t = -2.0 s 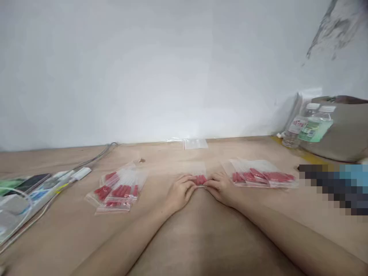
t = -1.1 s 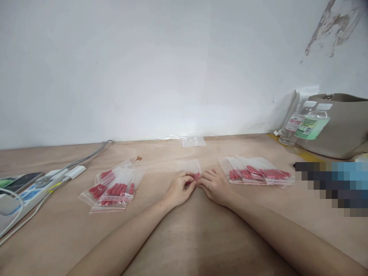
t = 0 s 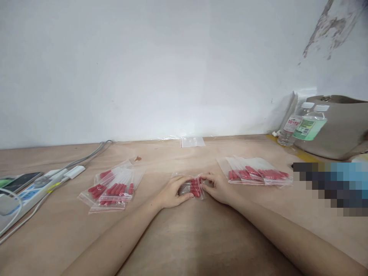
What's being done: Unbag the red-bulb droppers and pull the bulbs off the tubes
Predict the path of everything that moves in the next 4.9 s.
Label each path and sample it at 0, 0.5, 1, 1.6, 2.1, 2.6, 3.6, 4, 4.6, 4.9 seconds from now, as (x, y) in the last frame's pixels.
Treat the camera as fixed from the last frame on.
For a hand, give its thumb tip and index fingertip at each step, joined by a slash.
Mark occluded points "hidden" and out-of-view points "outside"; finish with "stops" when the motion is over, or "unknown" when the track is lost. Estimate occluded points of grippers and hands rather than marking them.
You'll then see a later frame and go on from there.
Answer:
clear zip bag: (189, 186) (187, 183) (188, 184) (189, 183) (186, 179) (185, 174) (190, 176) (190, 176) (188, 180) (187, 180)
bunch of red-bulb droppers: hidden hidden hidden (196, 179) (209, 168) (216, 167) (208, 170) (208, 168) (205, 166) (205, 166)
left hand: (193, 195)/(197, 179) (192, 190)/(194, 176) (193, 191)/(193, 177) (192, 189)/(192, 176) (188, 185)/(187, 174) (186, 182)/(186, 172) (192, 184)/(193, 173) (189, 181)/(193, 173) (189, 187)/(193, 176) (189, 191)/(193, 177)
right hand: (202, 185)/(195, 180) (197, 185)/(194, 182) (196, 184)/(196, 183) (199, 180)/(197, 180) (213, 164)/(213, 164) (217, 176)/(211, 172) (214, 177)/(211, 176) (209, 177)/(205, 177) (196, 186)/(195, 182) (197, 190)/(197, 186)

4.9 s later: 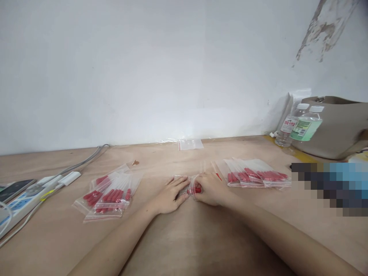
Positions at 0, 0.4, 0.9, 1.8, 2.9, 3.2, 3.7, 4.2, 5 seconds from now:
clear zip bag: (185, 186) (184, 187) (182, 187) (167, 180) (152, 183) stops
clear zip bag: (118, 192) (118, 192) (118, 192) (118, 192) (120, 195) (119, 194) (156, 181) (188, 183) (183, 183)
bunch of red-bulb droppers: (193, 189) (193, 188) (195, 182) (216, 170) stops
left hand: (188, 195)/(192, 181) (188, 199)/(190, 180) (186, 201)/(184, 179) (179, 182)/(175, 170) (135, 186)/(128, 179) (130, 188)/(127, 188) (158, 165)/(157, 171) (200, 193)/(195, 188) (191, 193)/(191, 196)
right hand: (197, 194)/(196, 190) (196, 191)/(195, 189) (198, 183)/(196, 183) (212, 178)/(208, 172) (209, 178)/(208, 180) (209, 180)/(208, 180) (210, 182)/(208, 182) (208, 186)/(202, 184) (200, 192)/(197, 193)

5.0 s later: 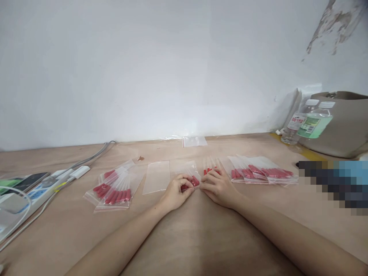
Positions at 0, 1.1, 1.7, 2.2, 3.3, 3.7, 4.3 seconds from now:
clear zip bag: (187, 177) (187, 177) (187, 179) (193, 186) (196, 191) (197, 191) (194, 190)
bunch of red-bulb droppers: hidden hidden hidden hidden (201, 186) (210, 179) (224, 160)
left hand: (194, 188)/(195, 191) (194, 185)/(195, 189) (189, 181)/(190, 184) (193, 197)/(199, 185) (194, 200)/(199, 185) (193, 198)/(198, 184) (191, 197)/(195, 183)
right hand: (204, 187)/(201, 188) (199, 185)/(199, 189) (197, 191)/(196, 196) (209, 188)/(208, 189) (207, 190)/(206, 187) (215, 181)/(216, 177) (224, 164)/(222, 160)

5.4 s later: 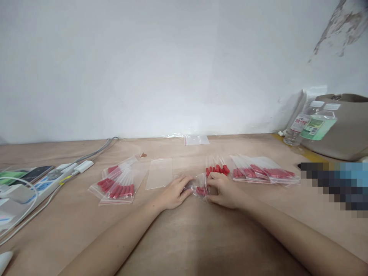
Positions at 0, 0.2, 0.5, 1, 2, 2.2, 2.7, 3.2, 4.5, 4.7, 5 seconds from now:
clear zip bag: (192, 187) (192, 188) (194, 189) (188, 196) (161, 175) stops
clear zip bag: (121, 186) (121, 186) (121, 186) (121, 186) (125, 186) (124, 185) (124, 188) (173, 176) (191, 183) stops
bunch of red-bulb droppers: (197, 190) (199, 190) (205, 186) (233, 146) (218, 165) stops
left hand: (193, 190)/(198, 180) (194, 193)/(197, 178) (193, 196)/(196, 174) (193, 190)/(189, 181) (142, 167)/(136, 164) (140, 174)/(136, 169) (140, 173)/(135, 173) (172, 159)/(165, 162) (198, 184)/(206, 177) (200, 184)/(207, 183) (203, 186)/(202, 189)
right hand: (207, 197)/(207, 193) (208, 196)/(209, 192) (209, 192)/(206, 189) (239, 148)/(235, 144) (217, 175)/(212, 168) (217, 175)/(212, 168) (217, 177)/(210, 169) (211, 184)/(205, 176) (208, 185)/(208, 189) stops

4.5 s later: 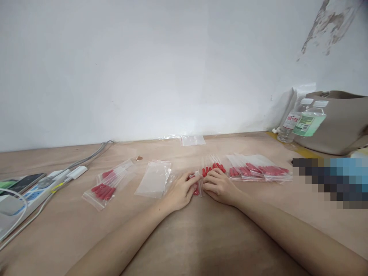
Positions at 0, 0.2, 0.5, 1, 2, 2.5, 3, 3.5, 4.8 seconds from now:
bunch of red-bulb droppers: hidden hidden hidden hidden hidden (190, 188) (195, 183) (219, 147) (200, 167)
left hand: (195, 185)/(203, 178) (197, 185)/(204, 184) (199, 187)/(199, 190) (198, 187)/(198, 192) (185, 200)/(186, 184) (185, 201)/(186, 185) (185, 200)/(185, 187) (184, 198)/(185, 187) (184, 197)/(188, 185)
right hand: (205, 186)/(205, 190) (204, 187)/(203, 191) (205, 186)/(203, 190) (204, 189)/(203, 193) (193, 202)/(193, 186) (193, 193)/(193, 192) (196, 185)/(193, 185) (224, 150)/(220, 148) (201, 188)/(197, 189)

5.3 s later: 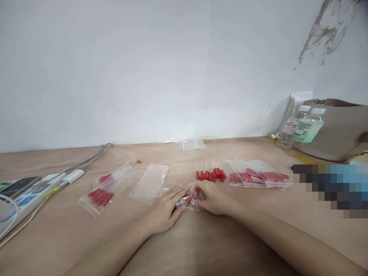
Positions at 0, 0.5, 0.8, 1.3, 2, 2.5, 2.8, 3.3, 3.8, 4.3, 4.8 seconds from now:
clear zip bag: (183, 198) (181, 197) (183, 199) (181, 197) (152, 182) (149, 181) stops
clear zip bag: (103, 194) (103, 194) (103, 194) (103, 194) (103, 194) (107, 194) (103, 196) (184, 187) (187, 204) (189, 208) (186, 208)
bunch of red-bulb droppers: (187, 200) (206, 180) (219, 151) (212, 168) stops
left hand: (184, 208)/(190, 189) (185, 206)/(188, 192) (188, 204)/(195, 192) (179, 186)/(181, 185) (150, 171)/(151, 165) (125, 177)/(116, 173) (118, 170)/(108, 175) (180, 176)/(173, 168) (176, 203)/(170, 189) (201, 193)/(210, 195) (202, 193)/(205, 198)
right hand: (197, 201)/(195, 198) (212, 178)/(213, 174) (226, 152)/(225, 149) (210, 176)/(206, 175) (211, 177)/(206, 172) (209, 186)/(204, 185) (211, 186)/(206, 187) (202, 202)/(199, 191) (207, 194)/(204, 197) (210, 197)/(211, 201) (209, 197)/(212, 203)

